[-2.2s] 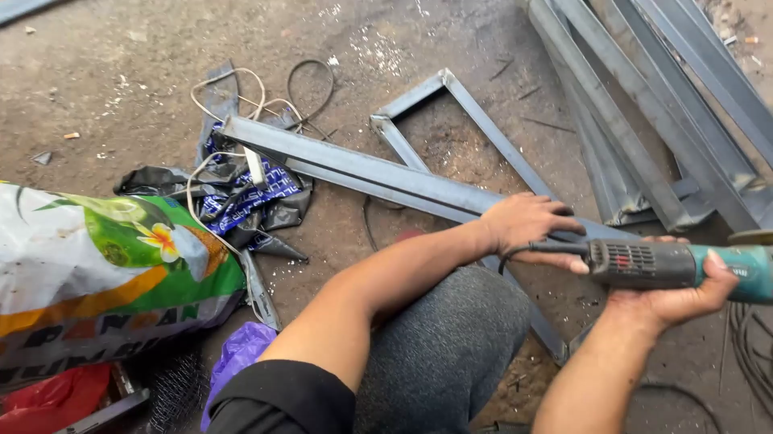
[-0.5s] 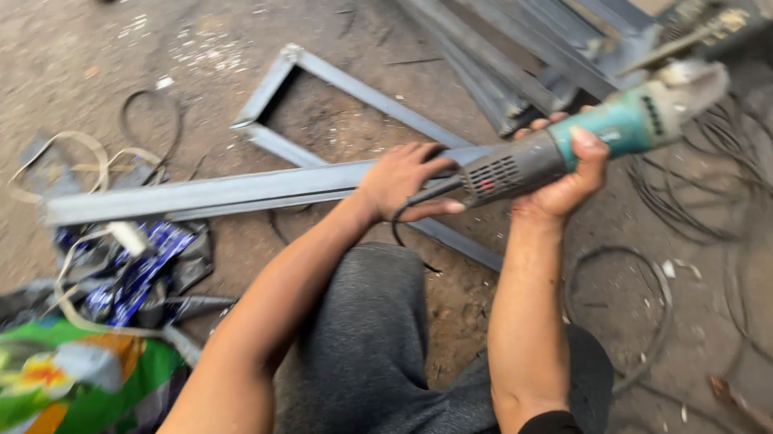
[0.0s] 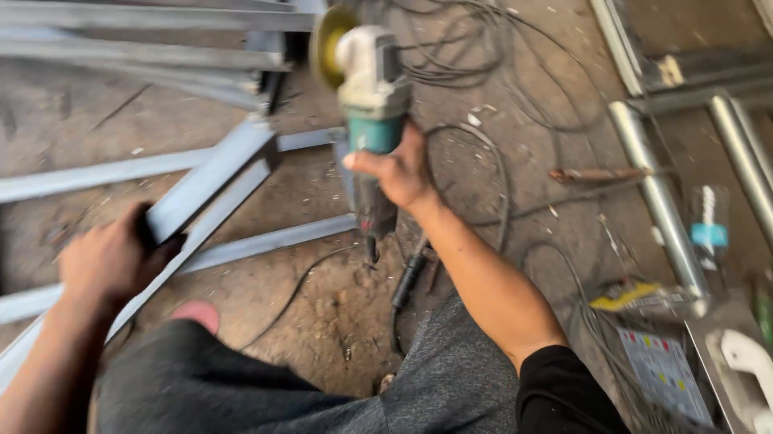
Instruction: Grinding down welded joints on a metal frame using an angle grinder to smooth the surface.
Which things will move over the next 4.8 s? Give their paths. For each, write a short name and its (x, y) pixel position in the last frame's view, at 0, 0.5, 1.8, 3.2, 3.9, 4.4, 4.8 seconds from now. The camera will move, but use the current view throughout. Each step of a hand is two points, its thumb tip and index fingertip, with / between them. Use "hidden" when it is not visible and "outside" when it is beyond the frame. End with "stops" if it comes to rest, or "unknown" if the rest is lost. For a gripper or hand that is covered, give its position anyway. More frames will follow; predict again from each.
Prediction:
teal angle grinder: (372, 130) (432, 213) (389, 242) (394, 239) (393, 228) (391, 230) (393, 238)
rectangular welded steel frame: (115, 275) (112, 351) (163, 332) (165, 328) (178, 319) stops
left hand: (171, 255)/(151, 211) (209, 283)/(189, 241) (246, 308)/(229, 282) (248, 310)/(233, 278) (249, 311)/(234, 287) stops
right hand: (349, 155)/(367, 118) (414, 244)/(425, 201) (381, 270)/(389, 230) (374, 272)/(391, 235) (378, 255)/(395, 216) (373, 258)/(389, 218) (372, 268)/(389, 227)

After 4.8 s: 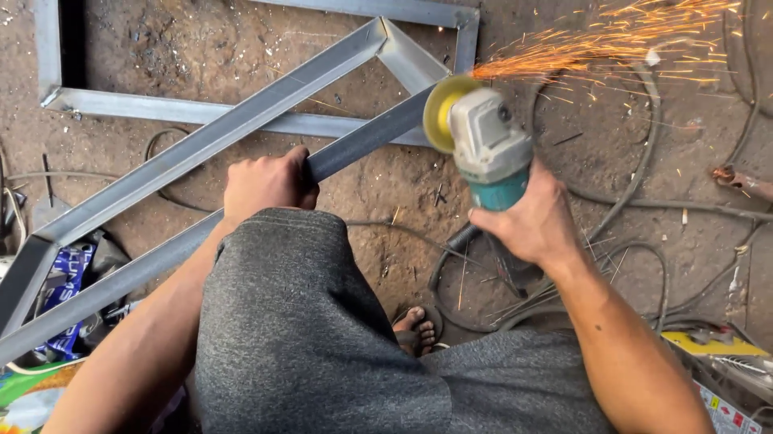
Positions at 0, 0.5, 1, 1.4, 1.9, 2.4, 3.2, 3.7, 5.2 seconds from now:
teal angle grinder: (498, 184) (495, 185) (488, 197) (510, 169) (514, 144) (518, 122) (489, 167) (473, 143) (567, 199)
rectangular welded steel frame: (227, 178) (225, 176) (224, 180) (217, 174) (218, 180) (213, 180) (188, 190) (227, 164) (143, 60)
left hand: (309, 198)/(297, 169) (305, 198)/(295, 170) (305, 199)/(295, 171) (311, 179)/(306, 173) (319, 171)/(314, 163) (300, 163)/(300, 166) (299, 185)/(286, 156) (285, 183)/(281, 158) (207, 84)/(181, 55)
right hand: (457, 211)/(497, 168) (459, 212)/(499, 168) (455, 215)/(496, 169) (484, 199)/(515, 168) unknown

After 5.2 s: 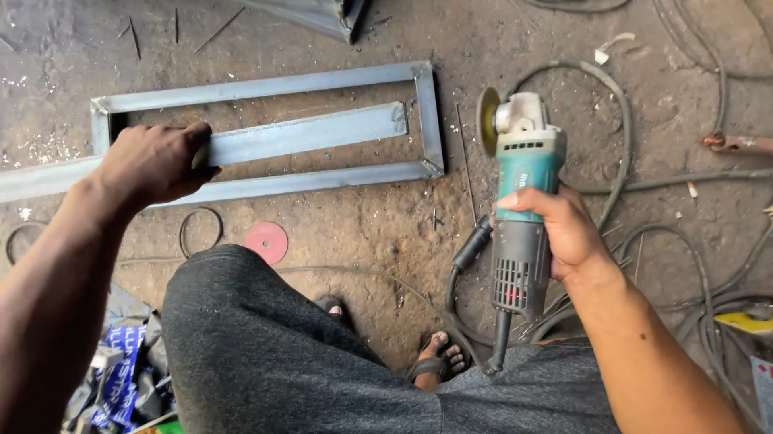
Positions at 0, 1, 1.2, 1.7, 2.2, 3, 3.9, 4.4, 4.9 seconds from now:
teal angle grinder: (525, 193) (540, 213) (526, 208) (525, 210) (516, 204) (517, 199) (513, 203) (526, 209) (522, 207)
rectangular welded steel frame: (169, 154) (244, 140) (242, 154) (242, 155) (231, 147) (230, 156) (243, 165) stops
left hand: (218, 162)/(197, 145) (262, 157)/(249, 141) (266, 162)/(251, 153) (273, 167)/(253, 158) (278, 158)/(257, 153) (278, 161)/(264, 156) (273, 179)/(257, 162) (252, 188)/(252, 160) (254, 191)/(249, 163)
right hand: (512, 200)/(504, 199) (528, 215)/(515, 217) (517, 214)/(504, 217) (529, 213)/(492, 211) (521, 209)/(487, 207) (517, 202)/(487, 201) (512, 203)/(490, 206) (512, 210)/(506, 209) (506, 221)/(501, 220)

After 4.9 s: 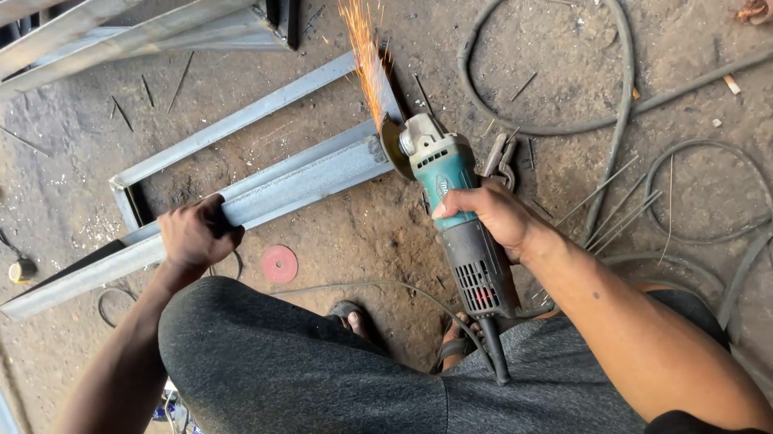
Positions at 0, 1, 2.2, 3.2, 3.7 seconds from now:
teal angle grinder: (453, 197) (450, 193) (448, 198) (442, 175) hidden
rectangular welded steel frame: (211, 217) (213, 216) (210, 217) (167, 205) (168, 222)
left hand: (232, 235)/(219, 211) (236, 239)/(224, 215) (235, 238)/(226, 209) (226, 190)/(211, 169) (210, 196)/(195, 176)
right hand: (435, 218)/(439, 213) (426, 207)/(435, 208) (424, 210)/(432, 207) (425, 188)/(431, 183) (465, 88)/(454, 80)

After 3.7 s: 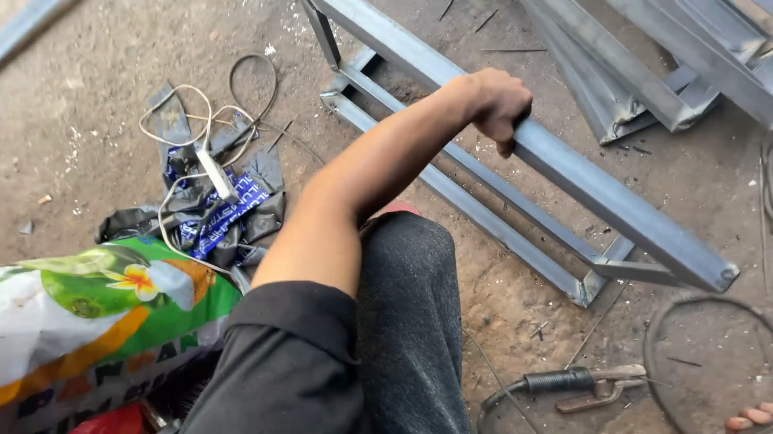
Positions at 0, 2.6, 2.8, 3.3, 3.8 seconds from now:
teal angle grinder: hidden hidden (630, 368) (561, 359) (555, 358)
rectangular welded steel frame: (489, 151) (453, 124) (452, 116) stops
left hand: (504, 162)/(505, 135) (419, 170)/(401, 194) (454, 243)/(439, 258) (534, 318)/(527, 341) (535, 324)/(540, 323)

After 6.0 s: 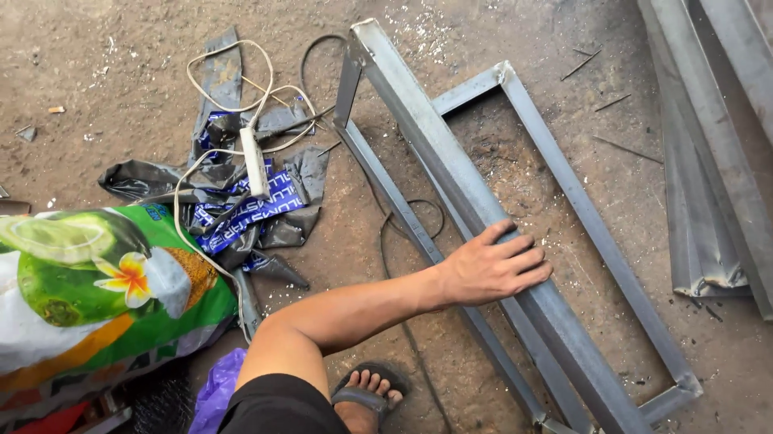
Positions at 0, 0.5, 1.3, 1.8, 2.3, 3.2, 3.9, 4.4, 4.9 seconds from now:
rectangular welded steel frame: (477, 247) (523, 272) (621, 322) (620, 321) (588, 326) (627, 326) (595, 278) (569, 234) (589, 240)
left hand: (543, 277)/(545, 263) (538, 270)/(557, 264) (551, 268)/(567, 268) (544, 267)/(569, 267) (525, 287)/(535, 287) (547, 250)/(581, 250) (565, 221)/(588, 220) (568, 197)/(585, 202) unknown

